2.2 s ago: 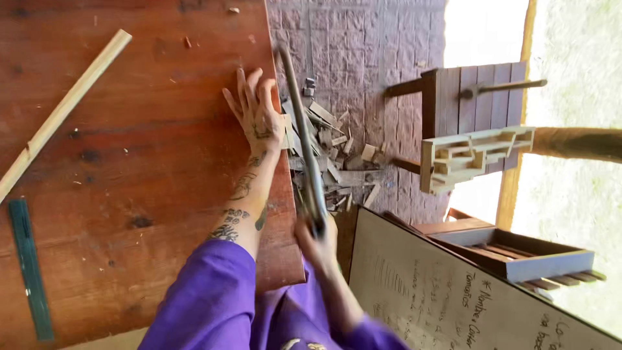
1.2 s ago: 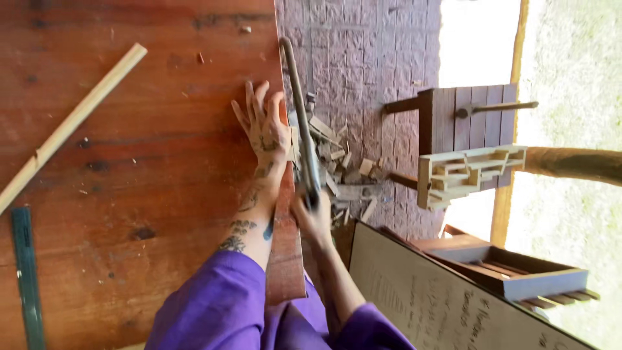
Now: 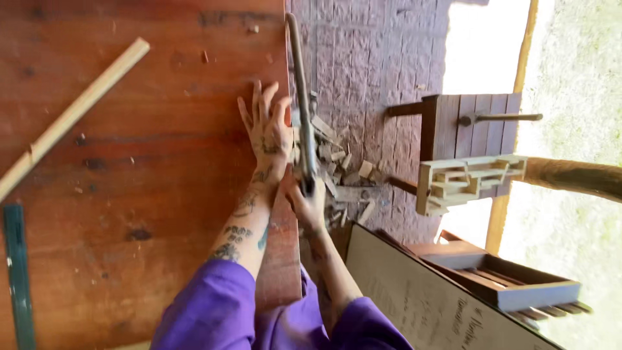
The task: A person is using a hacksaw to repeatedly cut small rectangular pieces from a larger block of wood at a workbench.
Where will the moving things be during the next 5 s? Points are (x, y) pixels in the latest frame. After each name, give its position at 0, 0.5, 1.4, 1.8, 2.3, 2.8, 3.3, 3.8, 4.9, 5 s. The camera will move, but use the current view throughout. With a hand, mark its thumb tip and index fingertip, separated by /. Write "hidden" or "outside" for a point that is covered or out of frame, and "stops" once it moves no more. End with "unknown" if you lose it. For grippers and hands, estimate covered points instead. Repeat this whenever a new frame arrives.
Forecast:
metal hacksaw: (303, 109) (311, 124) (330, 139) (345, 138) (433, 143) (393, 182) (390, 179) (381, 183) (338, 206) (337, 204)
small square wood block: (294, 146) (294, 159) (305, 175) (304, 166) (304, 177) (295, 166) (284, 150) (321, 184) (294, 169) (295, 169)
left hand: (280, 111)/(289, 101) (277, 127)/(283, 119) (304, 166)/(302, 167) (301, 170)/(295, 161) (299, 182)/(296, 172) (290, 165)/(291, 154) (278, 155)/(277, 137) (310, 196)/(311, 169) (288, 168)/(282, 157) (289, 169)/(283, 157)
right hand: (295, 188)/(294, 199) (298, 187)/(299, 196) (309, 222)/(315, 234) (324, 222)/(327, 232) (393, 231)/(394, 239) (377, 242)/(378, 253) (372, 241)/(374, 251) (363, 250)/(366, 260) (321, 296)/(330, 301) (322, 296)/(330, 299)

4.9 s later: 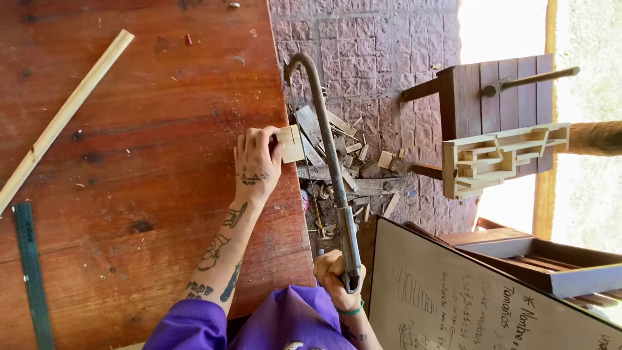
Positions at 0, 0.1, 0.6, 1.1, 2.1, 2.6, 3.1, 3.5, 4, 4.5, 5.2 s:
metal hacksaw: (334, 173) (334, 171) (327, 171) (318, 165) (311, 147) (312, 171) (316, 160) (317, 153) (306, 117) (309, 120) (295, 105)
left hand: (282, 144)/(275, 132) (284, 145)/(276, 132) (287, 144)/(278, 131) (284, 139)/(275, 129) (277, 106)/(275, 111) (278, 105)/(275, 111) (280, 112)/(279, 114) (281, 105)/(275, 112) (285, 110)/(282, 113) (281, 107)/(277, 113) (283, 102)/(281, 113)
right hand: (323, 273)/(335, 279) (323, 272)/(335, 277) (317, 267)/(331, 273) (310, 257)/(325, 262) (300, 246)/(309, 254) (306, 255)/(314, 266) (301, 238)/(311, 251) (299, 234)/(305, 249) (295, 203)/(297, 219) (304, 215)/(305, 228) (288, 190)/(288, 200)

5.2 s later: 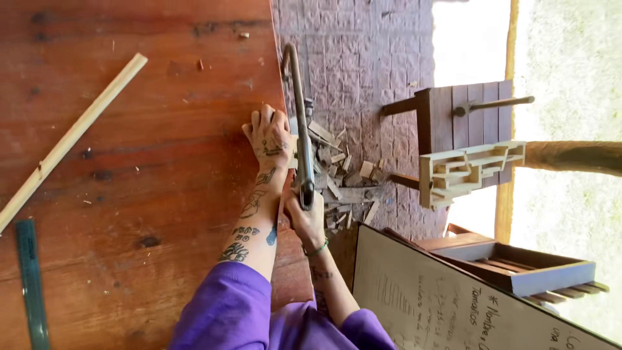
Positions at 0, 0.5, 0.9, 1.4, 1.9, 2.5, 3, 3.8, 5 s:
metal hacksaw: (302, 128) (312, 152) (310, 145) (323, 173) (300, 121) (319, 176) (305, 138) (316, 136) (303, 121)
small square wood block: (294, 153) (293, 145) (294, 148) (297, 149) (291, 146) (292, 143) (290, 143) (292, 135) (294, 141)
left hand: (284, 119)/(283, 129) (279, 119)/(279, 123) (283, 116)/(282, 126) (283, 119)/(282, 126) (282, 116)/(281, 122) (282, 116)/(281, 122) (280, 118)/(281, 125) (274, 110)/(278, 118) (280, 110)/(278, 114)
right hand: (294, 204)/(295, 213) (304, 231)/(300, 237) (300, 227)/(296, 236) (305, 242)/(305, 256) (292, 193)/(295, 197) (306, 248)/(309, 269) (293, 213)/(292, 228) (311, 204)/(316, 216) (298, 193)/(301, 208)

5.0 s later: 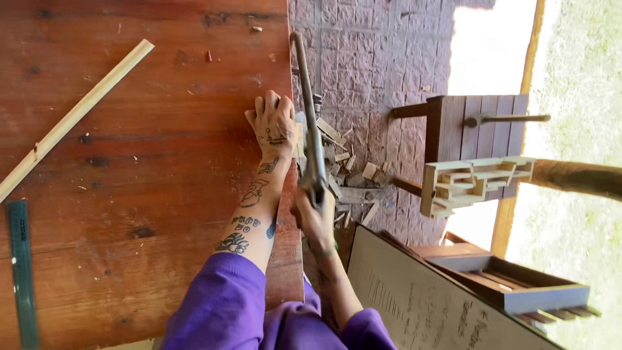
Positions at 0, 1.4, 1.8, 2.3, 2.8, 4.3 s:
metal hacksaw: (310, 124) (318, 142) (312, 128) (315, 114) (315, 123) (363, 132)
small square wood block: (298, 142) (296, 136) (297, 134) (298, 138) (292, 143) (324, 158)
left hand: (286, 109)/(284, 113) (286, 115)/(286, 112) (283, 105)/(285, 112) (290, 111)/(288, 115) (285, 152)/(277, 133) (327, 164)/(320, 140)
right hand: (298, 198)/(300, 215) (302, 219)/(309, 232) (296, 207)/(294, 224) (291, 188)/(291, 202) (288, 192)/(291, 211) (352, 188)/(354, 203)

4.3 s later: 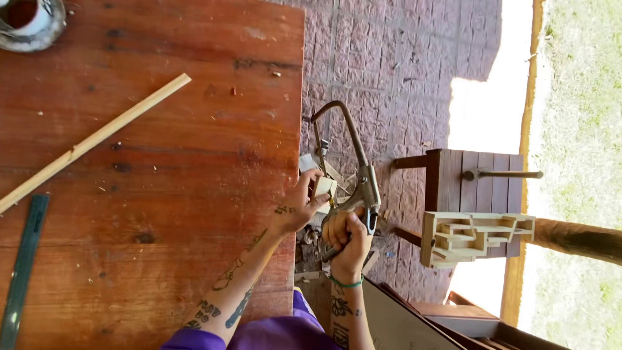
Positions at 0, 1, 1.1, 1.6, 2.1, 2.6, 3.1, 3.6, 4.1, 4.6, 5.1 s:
metal hacksaw: (361, 167) (392, 187) (401, 184) outside outside (377, 187) (382, 176) (336, 180) (410, 174) (361, 205) (338, 210)
small square wood block: (325, 191) (341, 220) (346, 225) (404, 343) outside (320, 237) (322, 229) (298, 217) (293, 207) (290, 194) (300, 184)
left hand: (327, 195)/(323, 175) (331, 226)/(336, 214) (338, 229)/(346, 216) outside outside (326, 224)/(315, 212) (331, 215)/(320, 207) (303, 207)/(297, 201) (299, 201)/(294, 191) (286, 211)/(292, 193) (290, 198)/(299, 190)
right hand: (348, 217)/(349, 232) (401, 268)/(401, 279) (407, 284)/(407, 296) outside outside (330, 287)/(337, 303) (336, 269)/(339, 288) (317, 223)/(318, 237) (383, 214)/(384, 230) (348, 280)/(349, 297) (318, 286)/(325, 303)

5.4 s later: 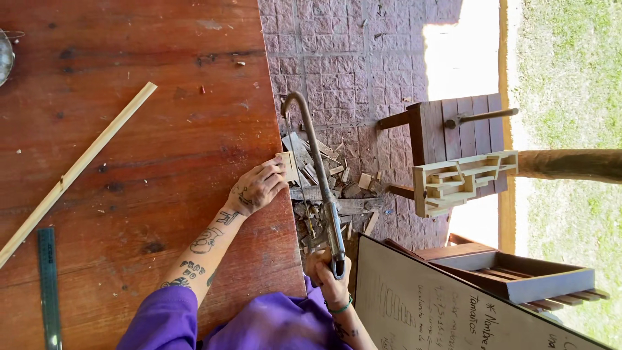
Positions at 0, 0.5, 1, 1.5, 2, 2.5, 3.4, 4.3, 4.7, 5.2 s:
metal hacksaw: (323, 182) (315, 187) (312, 187) (309, 181) (295, 150) (305, 174) (316, 189) (293, 144) (293, 144) (299, 163)
small square wood block: (286, 166) (284, 169) (285, 165) (286, 168) (282, 161) (281, 158) (282, 164) (278, 157) (279, 153) (283, 163)
left hand: (285, 185)/(284, 176) (286, 184)/(282, 181) (289, 180)/(281, 179) (290, 179)/(280, 180) (285, 176)/(285, 171) (287, 173)/(278, 175) (282, 163)/(280, 166) (285, 177)/(276, 179) stops
right hand: (317, 262)/(322, 273) (311, 262)/(323, 271) (309, 253)/(313, 269) (306, 239)/(311, 254) (296, 209)/(294, 216) (301, 239)/(307, 259) (312, 241)/(318, 249) (292, 207)/(294, 215) (290, 212)/(294, 222) (294, 224)/(297, 233)

